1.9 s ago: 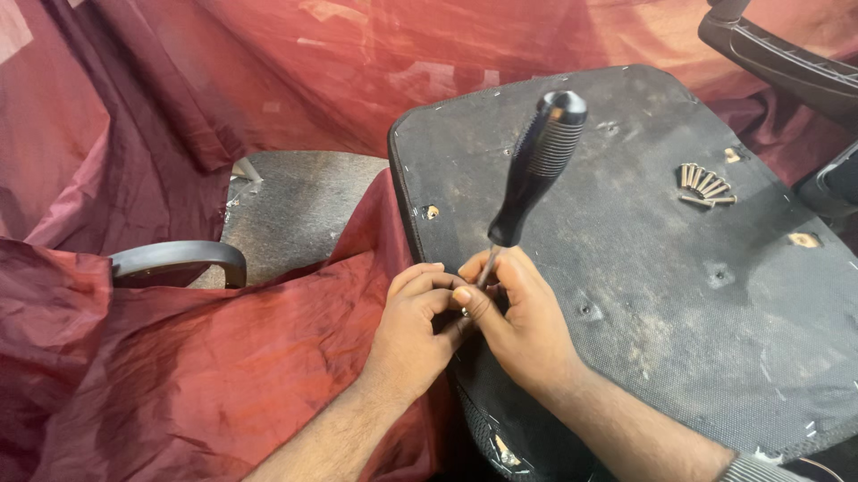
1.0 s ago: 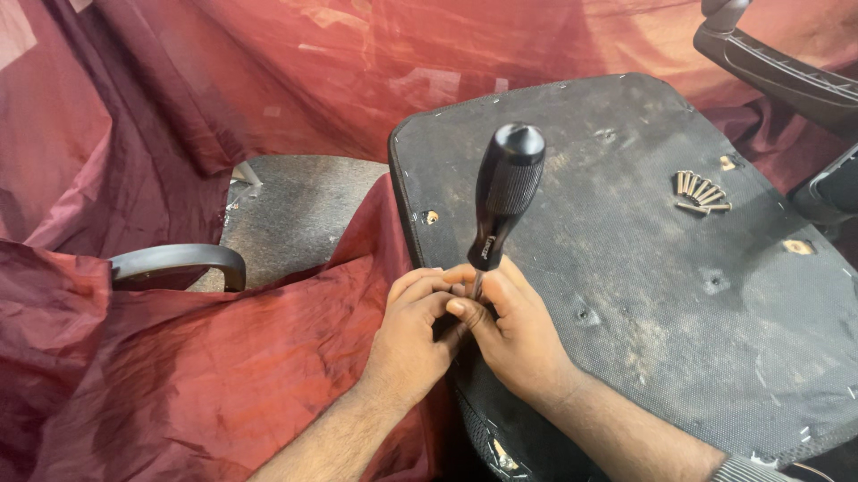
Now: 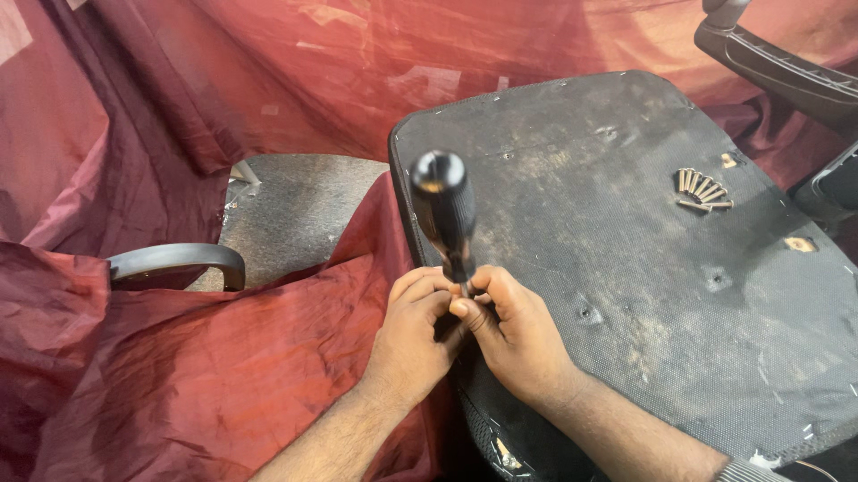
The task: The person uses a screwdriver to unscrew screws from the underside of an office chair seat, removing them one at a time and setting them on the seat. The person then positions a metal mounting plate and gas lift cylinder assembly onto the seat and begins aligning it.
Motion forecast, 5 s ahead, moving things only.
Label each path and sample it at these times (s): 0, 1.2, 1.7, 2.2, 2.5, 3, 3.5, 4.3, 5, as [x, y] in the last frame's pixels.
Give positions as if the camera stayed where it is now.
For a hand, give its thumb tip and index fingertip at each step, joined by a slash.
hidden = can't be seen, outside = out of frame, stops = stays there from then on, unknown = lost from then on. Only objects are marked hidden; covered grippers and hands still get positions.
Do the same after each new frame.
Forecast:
black-handled screwdriver: [453, 234] [532, 214] [530, 207] [539, 204] [530, 210] [536, 207] [530, 200] [520, 194] [517, 197]
left hand: [471, 325]/[466, 300] [474, 330]/[473, 312] [471, 329]/[472, 314] [474, 328]/[459, 316] [474, 332]/[473, 313] [474, 325]/[461, 304] stops
right hand: [456, 305]/[469, 298] [468, 298]/[473, 261] [478, 295]/[468, 276] [471, 297]/[470, 252] [469, 300]/[464, 292] [472, 297]/[471, 251] [473, 296]/[470, 244] [467, 294]/[460, 283] [467, 301]/[463, 262]

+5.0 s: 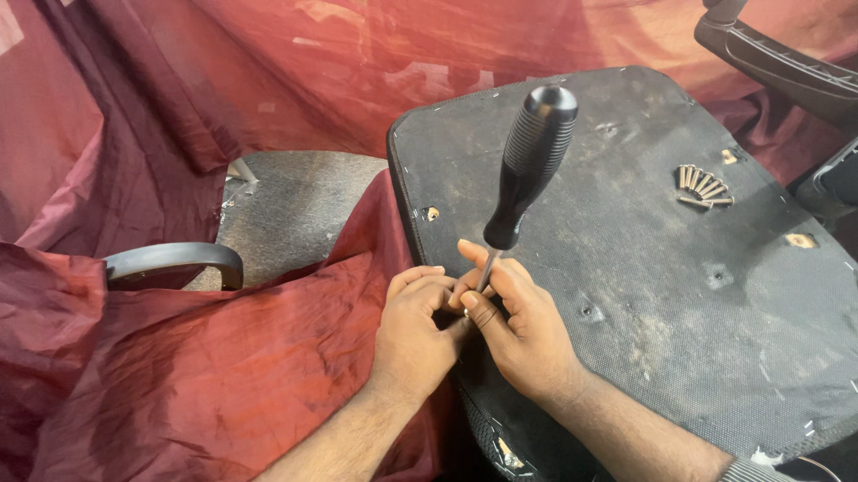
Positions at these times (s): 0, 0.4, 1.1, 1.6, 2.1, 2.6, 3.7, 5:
black-handled screwdriver: [517, 194] [497, 203] [499, 229] [494, 232] [518, 220] [509, 225] [521, 214] [542, 189]
right hand: [468, 299]/[463, 260] [464, 298]/[463, 303] [462, 301]/[459, 308] [463, 303]/[460, 313] [467, 296]/[469, 293] [485, 295]/[464, 252] [476, 299]/[475, 247] [471, 293]/[479, 246]

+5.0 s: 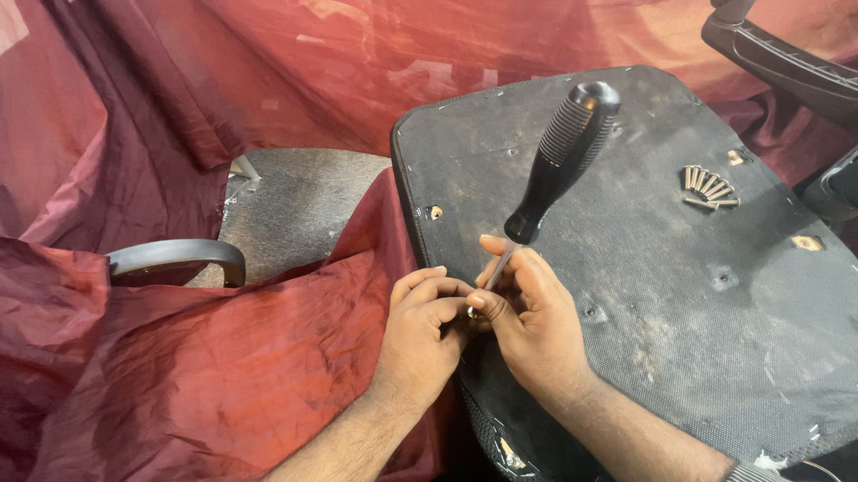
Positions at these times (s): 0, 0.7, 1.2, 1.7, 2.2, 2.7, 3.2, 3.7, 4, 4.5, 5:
black-handled screwdriver: [546, 189] [554, 196] [525, 207] [532, 203] [546, 217] [562, 211] [583, 223] [591, 227] [586, 216] [507, 186] [523, 182]
left hand: [473, 323]/[480, 307] [469, 321]/[473, 305] [471, 322]/[468, 305] [472, 323]/[478, 309] [476, 321]/[467, 311] [474, 322]/[471, 301] [467, 317]/[469, 309] [470, 320]/[459, 310] [465, 322]/[476, 301] [467, 322]/[467, 308] [470, 324]/[468, 303]
right hand: [473, 294]/[482, 247] [481, 291]/[479, 275] [470, 298]/[472, 262] [470, 294]/[475, 277] [474, 297]/[483, 308] [469, 296]/[468, 252] [471, 293]/[468, 259] [475, 292]/[472, 259] [476, 289]/[473, 260] [471, 295]/[471, 242] [485, 291]/[480, 262]

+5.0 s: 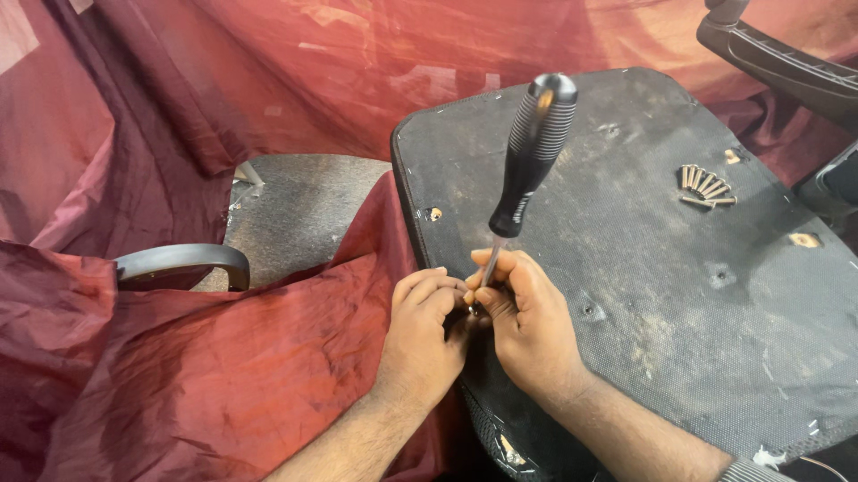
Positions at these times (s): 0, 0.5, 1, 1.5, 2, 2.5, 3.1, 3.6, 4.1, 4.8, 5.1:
black-handled screwdriver: [521, 181] [530, 188] [520, 196] [535, 184] [543, 197] [578, 204] [544, 194] [523, 203] [524, 196] [531, 202] [535, 194]
right hand: [483, 289]/[478, 260] [477, 290]/[477, 273] [482, 284]/[473, 267] [473, 290]/[480, 239] [472, 295]/[477, 267] [477, 295]/[485, 237] [475, 293]/[483, 231] [472, 294]/[478, 300] [472, 293]/[466, 277] [474, 295]/[465, 279] [475, 295]/[464, 259]

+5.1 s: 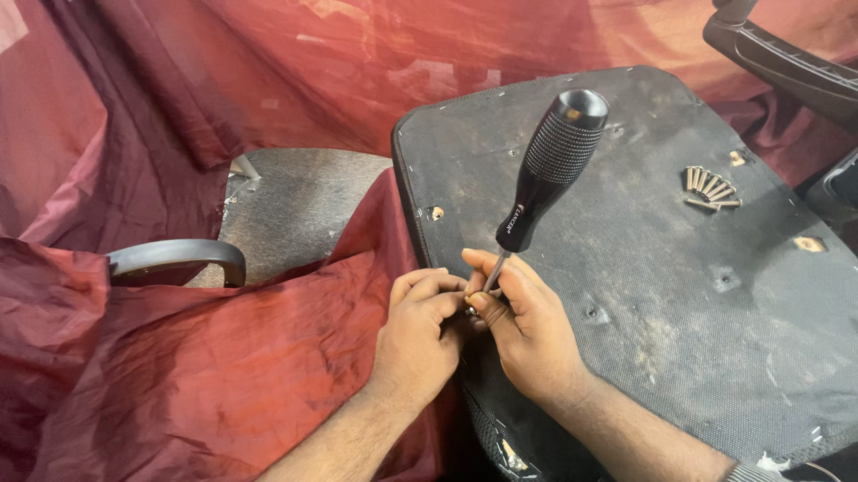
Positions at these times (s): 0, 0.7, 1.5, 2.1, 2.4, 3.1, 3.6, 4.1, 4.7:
black-handled screwdriver: [536, 194] [545, 216] [550, 192] [540, 194] [529, 203] [541, 187] [543, 182] [520, 192] [547, 211]
right hand: [476, 295]/[465, 260] [472, 302]/[463, 263] [476, 298]/[465, 262] [476, 299]/[465, 262] [465, 298]/[461, 283] [474, 297]/[475, 265] [471, 292]/[472, 258] [467, 293]/[466, 264] [468, 300]/[465, 264]

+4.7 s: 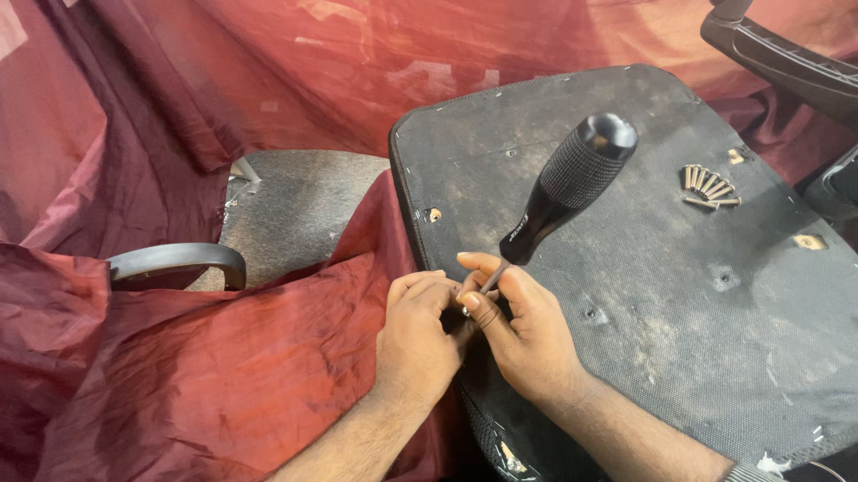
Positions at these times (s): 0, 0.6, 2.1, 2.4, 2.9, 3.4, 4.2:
black-handled screwdriver: [547, 210] [568, 207] [835, 241] [799, 244] [708, 281] [705, 310] [739, 335]
metal screw: [466, 312] [466, 312] [637, 239] [632, 229] stops
left hand: [471, 322]/[461, 306] [470, 321]/[464, 313] [637, 243]/[651, 216] [604, 285]/[619, 256] [519, 443]/[527, 420] outside/[536, 420] [483, 270]/[451, 268]
right hand: [468, 299]/[465, 263] [469, 295]/[464, 261] [646, 276]/[647, 254] [627, 284]/[625, 267] [561, 355]/[552, 342] [554, 386]/[545, 377] [568, 385]/[560, 372]

